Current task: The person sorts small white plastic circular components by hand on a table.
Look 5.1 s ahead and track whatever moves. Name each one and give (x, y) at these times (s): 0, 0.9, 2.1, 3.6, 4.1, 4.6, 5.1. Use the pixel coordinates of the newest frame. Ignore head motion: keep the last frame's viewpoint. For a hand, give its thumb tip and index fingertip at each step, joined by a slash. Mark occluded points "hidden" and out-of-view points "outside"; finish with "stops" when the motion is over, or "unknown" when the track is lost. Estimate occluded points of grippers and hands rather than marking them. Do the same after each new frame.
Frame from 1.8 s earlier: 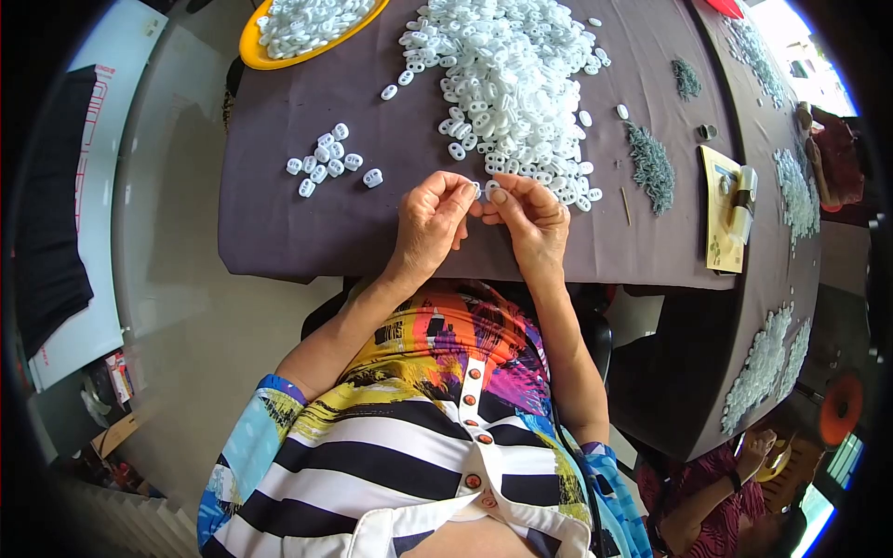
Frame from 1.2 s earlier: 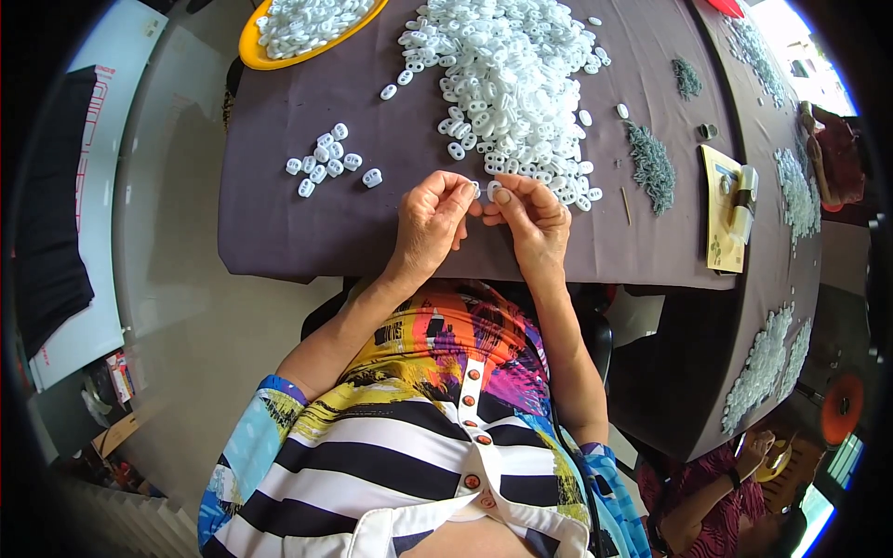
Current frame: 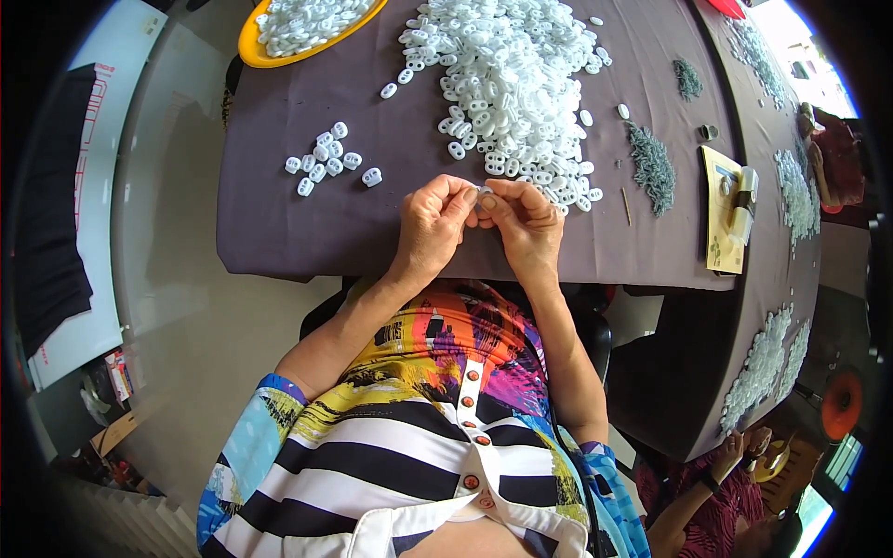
right hand: (487, 197)/(486, 185) (483, 205)/(485, 180) (476, 210)/(488, 194) (481, 202)/(479, 207) stops

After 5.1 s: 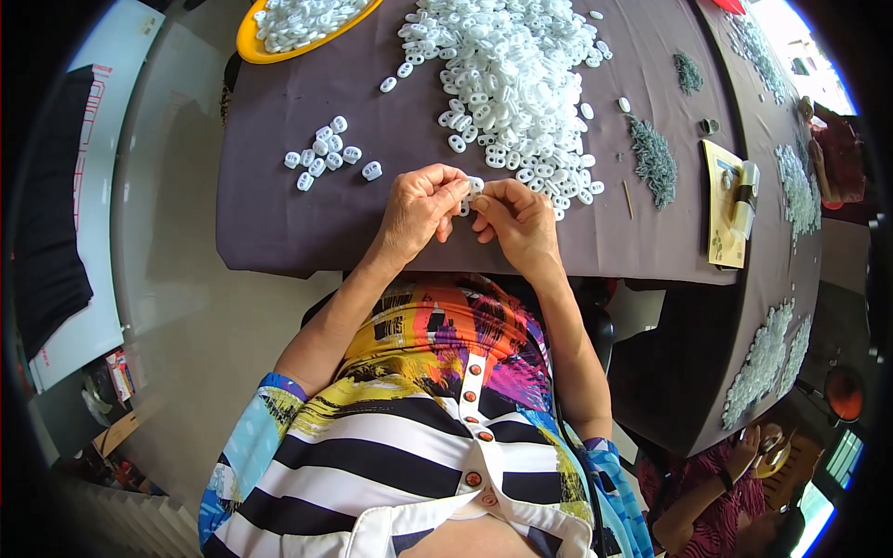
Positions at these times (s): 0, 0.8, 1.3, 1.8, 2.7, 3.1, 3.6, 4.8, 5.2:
right hand: (478, 200)/(476, 202) (479, 200)/(477, 207) (478, 198)/(480, 203) (470, 207)/(475, 178) (471, 207)/(472, 180) (473, 208)/(472, 183) stops

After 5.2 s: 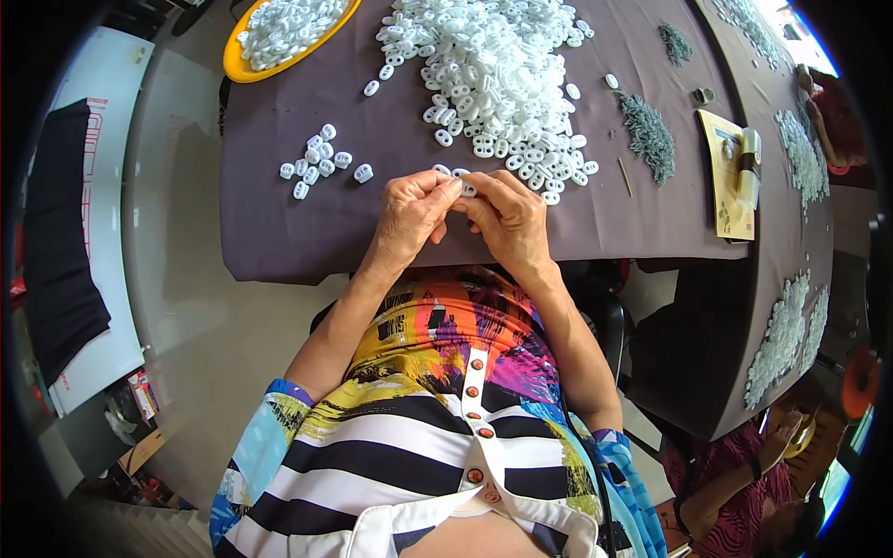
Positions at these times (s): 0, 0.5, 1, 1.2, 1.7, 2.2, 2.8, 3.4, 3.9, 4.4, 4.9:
white oval plastic piece: (467, 190) (468, 191) (469, 186) (470, 184) (470, 185) (468, 192) (464, 192) (464, 186) (440, 191) (368, 175) (364, 174)
left hand: (458, 179)/(464, 194) (456, 178)/(463, 194) (455, 177)/(463, 195) (457, 175)/(463, 196) (460, 177)/(467, 191) (460, 182)/(467, 196) (458, 187)/(464, 200) (451, 177)/(460, 197) (431, 183)/(433, 194) (368, 165)/(360, 177) (400, 161)/(393, 160)
right hand: (462, 200)/(466, 179) (460, 201)/(465, 178) (462, 199)/(466, 173) (469, 193)/(468, 167) (473, 194)/(467, 173) (471, 199)/(466, 178) (472, 200)/(465, 181) (466, 198)/(461, 171) (480, 201)/(480, 180) (616, 134)/(618, 134) (615, 133)/(620, 136)

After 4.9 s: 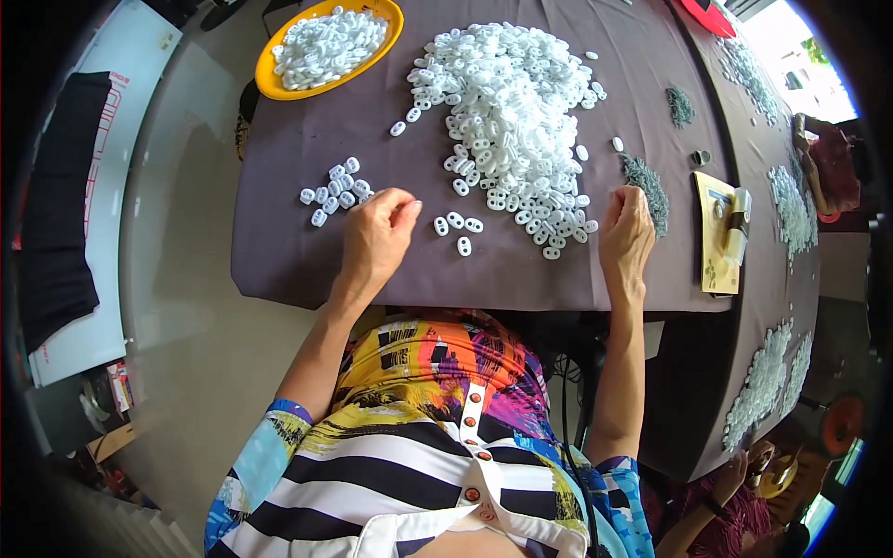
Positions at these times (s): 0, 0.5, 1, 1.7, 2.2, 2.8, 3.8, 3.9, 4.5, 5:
white oval plastic piece: (463, 246) (463, 246) (463, 246) (463, 246) (463, 246) hidden (480, 265) (480, 266) (495, 249) (498, 252)
left hand: (417, 203)/(411, 202) (485, 186)/(488, 175) (483, 211)/(488, 198) (480, 237)/(483, 231) (482, 240)/(484, 238) (482, 241)/(485, 235) (464, 235)/(469, 229) (465, 236)/(470, 230) (482, 239)/(488, 234) (482, 239)/(488, 235)
right hand: (616, 194)/(621, 197) (574, 225)/(578, 223) (553, 233)/(551, 231) (496, 247)/(494, 241) (491, 249)/(498, 245) (493, 247)/(500, 232) (489, 265)/(485, 251) (489, 264)/(485, 251) (503, 249)/(504, 239) (500, 258)/(495, 237)

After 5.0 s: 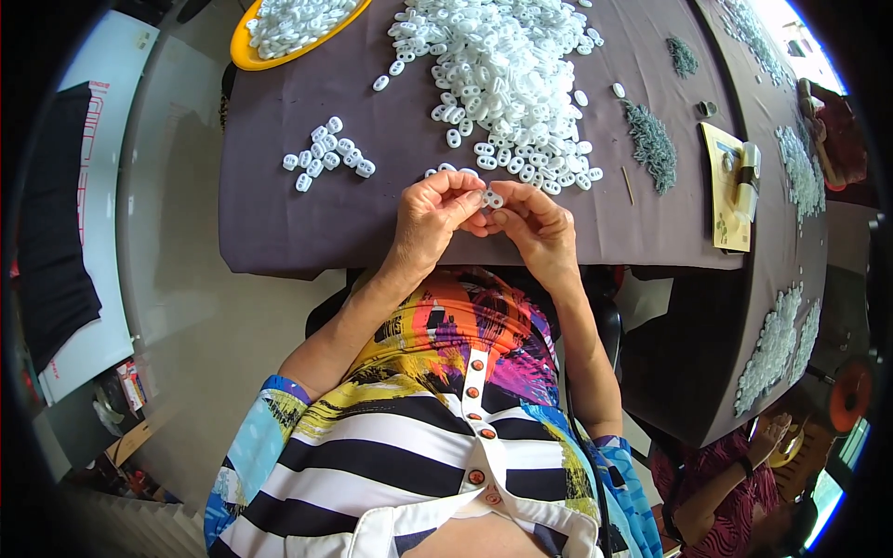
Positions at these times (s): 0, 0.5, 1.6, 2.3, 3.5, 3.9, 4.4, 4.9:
white oval plastic piece: (493, 199) (508, 191) (499, 197) (496, 197) (498, 189) (493, 197) (497, 200) (495, 205)
right hand: (498, 211)/(492, 188) (511, 194)/(504, 181) (505, 199)/(497, 183) (505, 203)/(499, 184) (494, 205)/(498, 172) (489, 212)/(492, 180) (481, 215)/(487, 183) (482, 216)/(487, 189)

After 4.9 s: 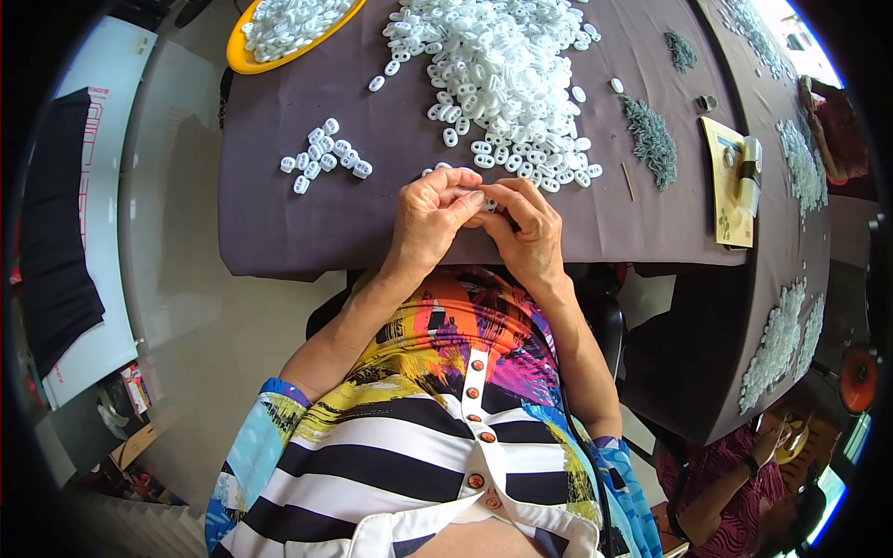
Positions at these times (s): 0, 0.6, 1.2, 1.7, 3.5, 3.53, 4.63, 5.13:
white oval plastic piece: (488, 204) (479, 205) (479, 208) (477, 205) (367, 171) (367, 170) (383, 165) (369, 164)
left hand: (478, 191)/(478, 181) (471, 196)/(475, 186) (470, 200)/(475, 187) (467, 197)/(477, 187) (361, 166)/(360, 160) (361, 167)/(360, 161) (399, 169)/(385, 161) (373, 165)/(367, 156)
right hand: (479, 215)/(484, 187) (478, 216)/(478, 190) (476, 218)/(477, 192) (476, 213)/(476, 189) (621, 147)/(622, 146) (629, 151)/(629, 150) (646, 149)/(647, 149) (646, 157)/(645, 150)

